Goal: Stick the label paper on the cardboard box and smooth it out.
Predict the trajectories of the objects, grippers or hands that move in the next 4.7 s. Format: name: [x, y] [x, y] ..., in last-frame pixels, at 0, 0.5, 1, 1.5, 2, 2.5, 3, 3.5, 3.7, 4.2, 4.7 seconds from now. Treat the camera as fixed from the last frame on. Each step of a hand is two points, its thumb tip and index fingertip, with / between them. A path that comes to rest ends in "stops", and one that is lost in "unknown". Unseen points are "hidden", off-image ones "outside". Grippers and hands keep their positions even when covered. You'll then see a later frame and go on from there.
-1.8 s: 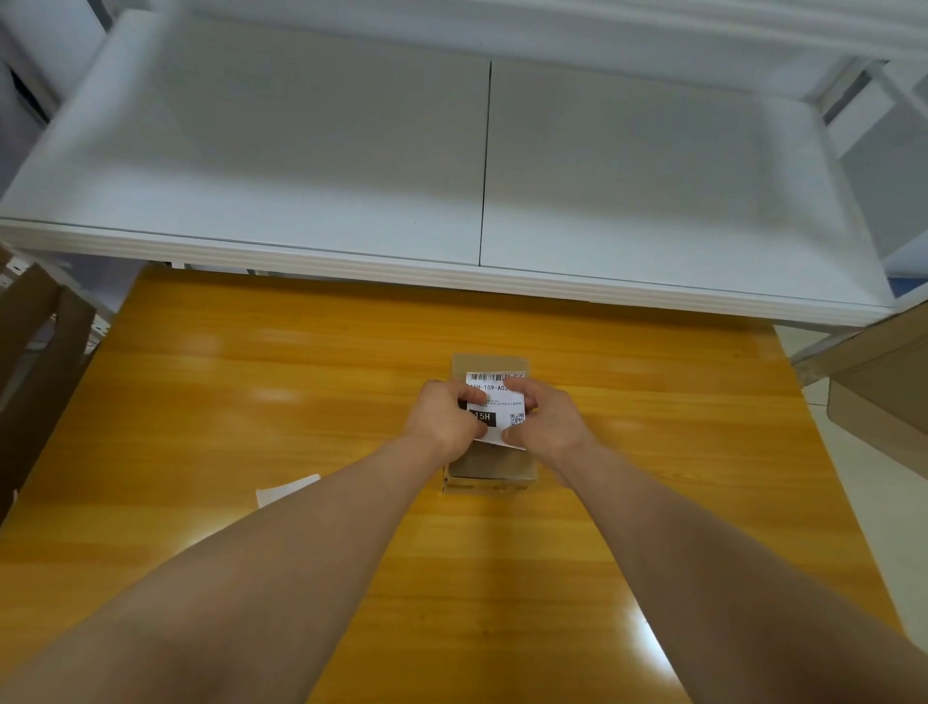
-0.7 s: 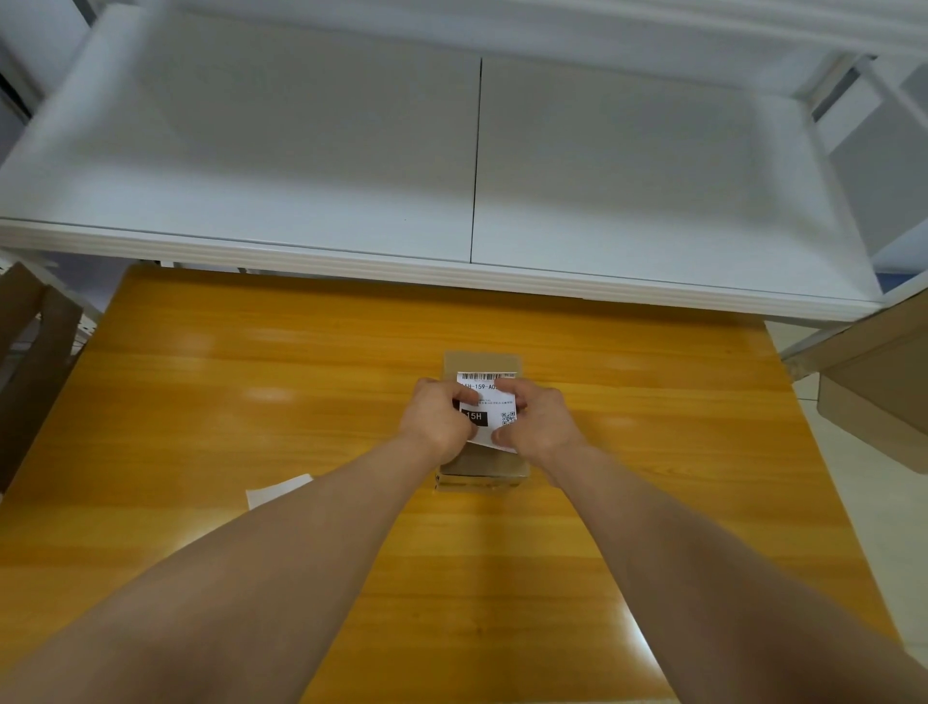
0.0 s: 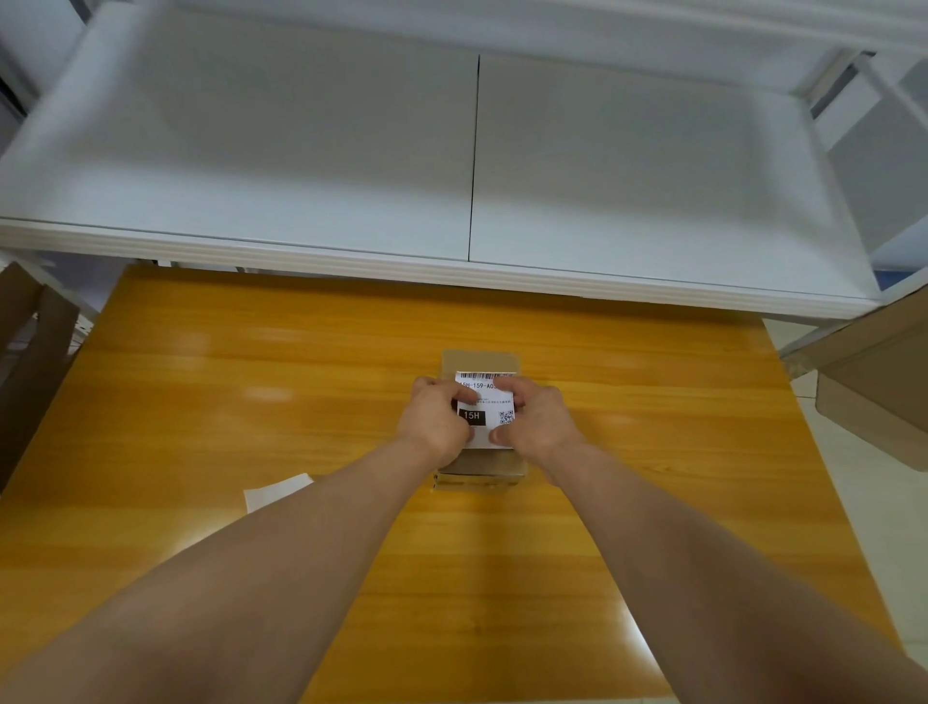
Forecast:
left hand: [464, 434]/[473, 400] [451, 426]/[472, 394] [458, 419]/[472, 391] [455, 419]/[476, 393] [453, 411]/[475, 395] [454, 416]/[469, 387] [449, 408]/[468, 383] [451, 412]/[465, 375] [458, 420]/[464, 374] [468, 425]/[462, 360] [481, 425]/[471, 364]
right hand: [488, 442]/[497, 381] [484, 444]/[493, 383] [481, 443]/[488, 389] [494, 437]/[484, 398] [502, 421]/[479, 420] [511, 408]/[485, 402] [505, 405]/[482, 381] [500, 414]/[478, 370] [495, 421]/[478, 370] [483, 427]/[473, 362] [485, 424]/[478, 362]

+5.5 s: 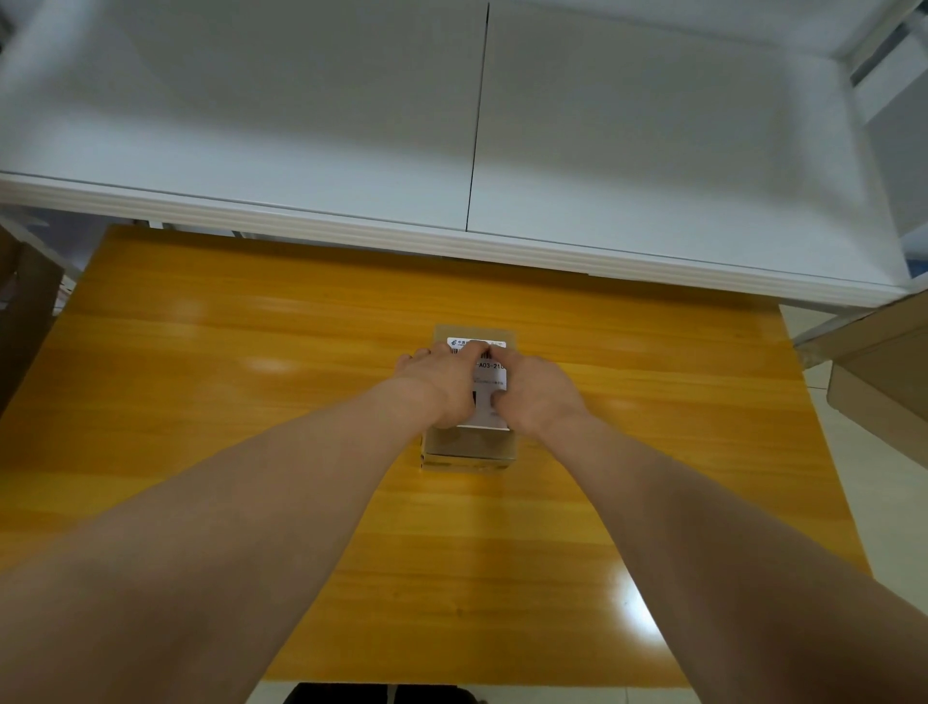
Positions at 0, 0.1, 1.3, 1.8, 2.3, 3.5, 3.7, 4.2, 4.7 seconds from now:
left hand: [462, 398]/[481, 340] [462, 400]/[481, 339] [486, 387]/[481, 341] [480, 391]/[479, 339] [483, 397]/[480, 338] [482, 423]/[478, 338] [483, 422]/[478, 340] [483, 427]/[416, 363] [473, 426]/[427, 394]
right hand: [500, 391]/[491, 342] [501, 395]/[492, 338] [481, 379]/[522, 368] [489, 365]/[509, 385] [477, 412]/[507, 401] [480, 417]/[502, 407] [482, 416]/[497, 416] [484, 411]/[503, 379] [479, 414]/[490, 391]

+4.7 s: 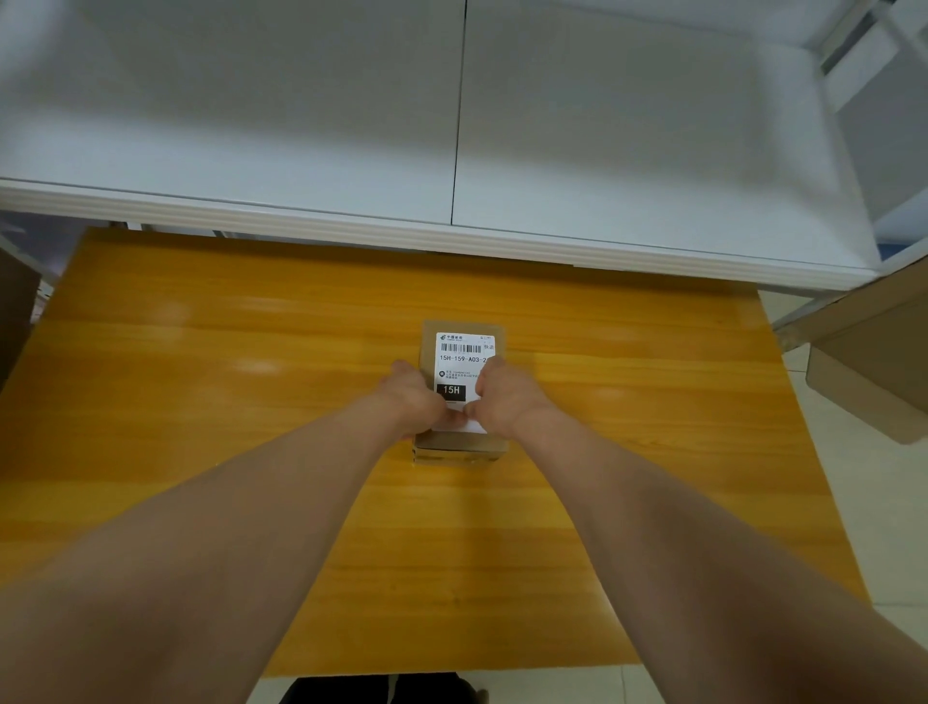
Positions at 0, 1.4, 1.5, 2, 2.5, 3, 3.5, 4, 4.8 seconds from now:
white printed shipping label: [464, 382] [467, 382] [468, 383] [471, 383] [470, 381] [473, 385] [474, 392] stops
small brown cardboard box: [461, 390] [461, 390] [461, 390] [461, 390] [467, 385] [470, 388] [474, 396] stops
left hand: [464, 417]/[417, 388] [452, 397]/[424, 384] [451, 398]/[423, 385] [448, 387]/[431, 308] [447, 364]/[440, 320] [442, 328]/[440, 318] [463, 386]/[450, 333] [464, 418]/[432, 324] [525, 450]/[480, 369]
right hand: [470, 406]/[480, 382] [464, 388]/[452, 380] [466, 376]/[448, 363] [466, 356]/[455, 335] [458, 372]/[471, 318] [476, 327]/[470, 319] [471, 377]/[487, 341] [457, 435]/[483, 366] [500, 380]/[516, 407]

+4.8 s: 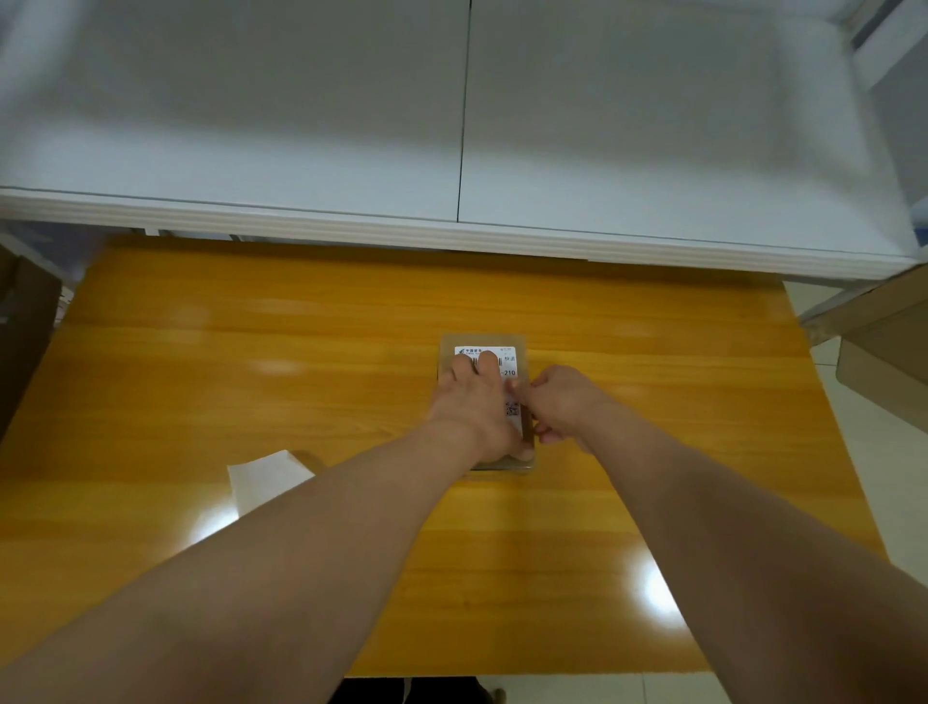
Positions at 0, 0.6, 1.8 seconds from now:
left hand: [534, 451]/[488, 368] [514, 430]/[496, 343] [444, 404]/[422, 389]
right hand: [509, 379]/[525, 407] [510, 341]/[523, 395] [525, 414]/[533, 409]

